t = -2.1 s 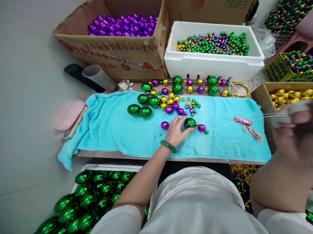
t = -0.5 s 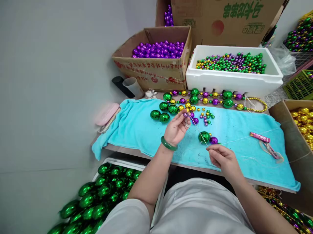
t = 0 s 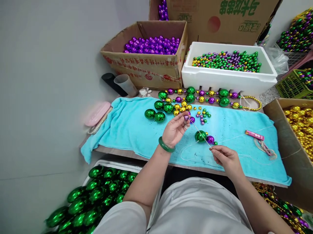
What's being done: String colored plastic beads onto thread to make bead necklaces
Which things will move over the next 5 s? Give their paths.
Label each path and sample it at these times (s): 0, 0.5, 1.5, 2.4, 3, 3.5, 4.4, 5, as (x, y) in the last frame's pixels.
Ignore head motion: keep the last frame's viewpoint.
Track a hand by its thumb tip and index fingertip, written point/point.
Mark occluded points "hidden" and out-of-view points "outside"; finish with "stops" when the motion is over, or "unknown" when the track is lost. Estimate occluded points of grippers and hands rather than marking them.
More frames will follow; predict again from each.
long beading needle with thread: (201, 134) (204, 136) (203, 130) (200, 134) (202, 134) (201, 134) (207, 136) (215, 124)
small light purple bead: (186, 118) (190, 119) (212, 141) (208, 143) (209, 142) (209, 142) (211, 141) (223, 140)
medium gold bead: hidden hidden hidden (184, 118) (191, 122) (192, 122) (205, 131) (218, 132)
left hand: (184, 118)/(187, 114) (189, 121)/(188, 115) (179, 115)/(178, 113) (184, 117)/(182, 113) (193, 125)/(186, 113) (192, 124)/(190, 118) (207, 133)/(207, 126) (207, 122)/(207, 123)
right hand: (211, 151)/(210, 151) (215, 150)/(213, 151) (215, 145)/(213, 145) (211, 148)/(209, 147) (212, 147)/(210, 145) (211, 147)/(210, 147) (213, 144)/(212, 145) (225, 143)/(223, 144)

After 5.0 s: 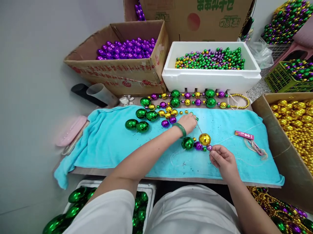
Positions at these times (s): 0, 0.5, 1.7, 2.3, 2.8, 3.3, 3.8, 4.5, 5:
long beading needle with thread: (201, 131) (194, 137) (185, 137) (184, 144) (182, 141) (185, 141) (170, 146) (137, 120) (168, 142)
small light purple bead: (210, 148) (206, 152) (194, 149) (196, 154) (196, 153) (194, 151) (180, 161) (194, 139) (194, 139)
medium gold bead: (205, 139) (199, 144) (189, 141) (189, 147) (189, 146) (187, 144) (177, 155) (187, 139) (187, 139)
small green bead: hidden (179, 122) (185, 134) (184, 142) (184, 141) (183, 138) (175, 148) hidden hidden
medium purple bead: (160, 142) (160, 142) (160, 142) (161, 130) (162, 130) (168, 134) (168, 142) (162, 158) (173, 146)
left hand: (195, 128)/(194, 129) (176, 122)/(179, 118) (167, 133)/(168, 126) (161, 124)/(163, 124) (163, 126)/(164, 123) (175, 137)/(166, 121) (161, 131)/(162, 132) (141, 129)/(147, 119) (171, 142)/(170, 142)
right hand: (212, 151)/(211, 152) (208, 156)/(208, 156) (196, 153)/(198, 153) (198, 159)/(199, 159) (198, 157)/(199, 158) (196, 155)/(197, 155) (184, 161)/(184, 158) (166, 146)/(169, 146) (176, 135)/(172, 135)

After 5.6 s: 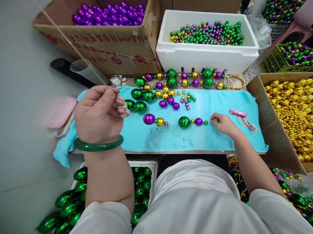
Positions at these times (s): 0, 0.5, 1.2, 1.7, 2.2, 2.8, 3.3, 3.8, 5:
long beading needle with thread: (73, 47) (154, 91) (197, 114) (214, 106) (202, 104) (190, 114) (190, 117) (194, 115) (181, 121)
partly strung bead strand: (192, 122) (210, 111) (209, 114) stops
small gold bead: hidden hidden hidden hidden hidden (175, 96) (180, 106) (200, 122) (191, 129)
large green bead: (140, 107) (140, 107) (140, 107) (140, 107) (140, 107) (140, 107) (140, 107) (139, 108) (158, 104)
left hand: (116, 92)/(116, 93) (135, 100)/(134, 101) (186, 117)/(189, 119) (192, 122)/(193, 127) (179, 95)/(180, 95) (174, 95)/(176, 93) (179, 104)/(178, 93) (141, 103)/(137, 101) (150, 98)/(158, 100)
right hand: (212, 121)/(211, 122) (236, 108)/(236, 109) (193, 119)/(190, 117) (198, 117)/(198, 118) (202, 123)/(200, 123) (203, 126)/(200, 127) (199, 128)/(197, 128) (202, 126)/(200, 126) (195, 133)/(193, 134)

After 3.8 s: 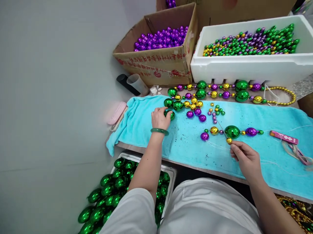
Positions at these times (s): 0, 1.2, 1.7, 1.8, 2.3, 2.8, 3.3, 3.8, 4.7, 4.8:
long beading needle with thread: (223, 130) (207, 135) (208, 134) (208, 134) (212, 135) (217, 133) (228, 124) (221, 130) (212, 130) (211, 130)
small gold bead: (229, 140) (219, 147) (219, 146) (219, 145) (220, 144) (224, 146) (235, 145) (230, 144) (224, 146) (222, 146)
large green bead: (169, 115) (187, 114) (189, 115) (191, 116) (203, 123) (220, 135) (231, 134) (222, 133) (216, 135) (214, 135)
small light purple bead: hidden hidden hidden hidden hidden hidden hidden (205, 109) (198, 114) (200, 117)
left hand: (172, 111)/(169, 108) (181, 109)/(188, 111) (184, 109)/(188, 111) (187, 111)/(189, 112) (201, 125)/(199, 116) (216, 138)/(219, 126) (209, 113)/(210, 113) (203, 109)/(205, 107) (200, 116)/(199, 111) (202, 119)/(201, 114)
right hand: (232, 146)/(229, 145) (223, 153)/(220, 152) (223, 152)/(220, 152) (223, 151)/(220, 151) (224, 149)/(221, 150) (226, 149)/(226, 151) (236, 149)/(234, 149) (233, 149)/(231, 150) (226, 151)/(226, 152) (224, 150)/(225, 150)

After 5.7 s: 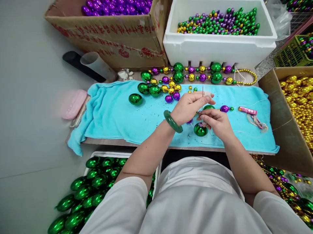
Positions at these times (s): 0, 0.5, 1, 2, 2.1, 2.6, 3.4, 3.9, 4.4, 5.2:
long beading needle with thread: (202, 101) (223, 99) (233, 100) (225, 98) (230, 94) (253, 83) (264, 109) (261, 85) (222, 99) (233, 92)
large green bead: (201, 129) (203, 130) (198, 130) (180, 119) (180, 118) (180, 118) (183, 115) (177, 116) (185, 108) (185, 108)
small light purple bead: (201, 125) (182, 118) stops
left hand: (214, 99)/(213, 104) (209, 137)/(208, 112) (201, 135)/(203, 121) (181, 127)/(179, 114) (180, 125)/(179, 113) (178, 125)/(177, 113) (183, 122)/(189, 116) (177, 123)/(179, 113) (166, 120)/(169, 110) (170, 111)/(171, 107)
right hand: (201, 115)/(200, 115) (213, 110)/(210, 112) (227, 115)/(223, 115) (221, 122)/(218, 121) (225, 122)/(222, 120) (239, 125)/(235, 124) (252, 128)/(248, 128) (247, 124)/(243, 124) (223, 126)/(221, 128) (228, 120)/(226, 120)

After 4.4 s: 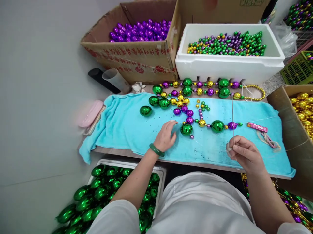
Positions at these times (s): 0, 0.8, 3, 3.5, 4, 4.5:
long beading needle with thread: (233, 117) (243, 110) (144, 88) (198, 128) (232, 138) (228, 132)
partly strung bead strand: (224, 127) (224, 127) (233, 115) (236, 116) stops
left hand: (174, 132)/(178, 123) (178, 124)/(180, 120) (148, 107)/(151, 109) (194, 129)/(197, 129) (207, 146)/(207, 147) (203, 146)/(207, 147)
right hand: (233, 145)/(231, 146) (238, 138)/(236, 138) (264, 117)/(263, 117) (227, 128)/(224, 127) (212, 144)/(211, 143) (212, 141)/(211, 141)

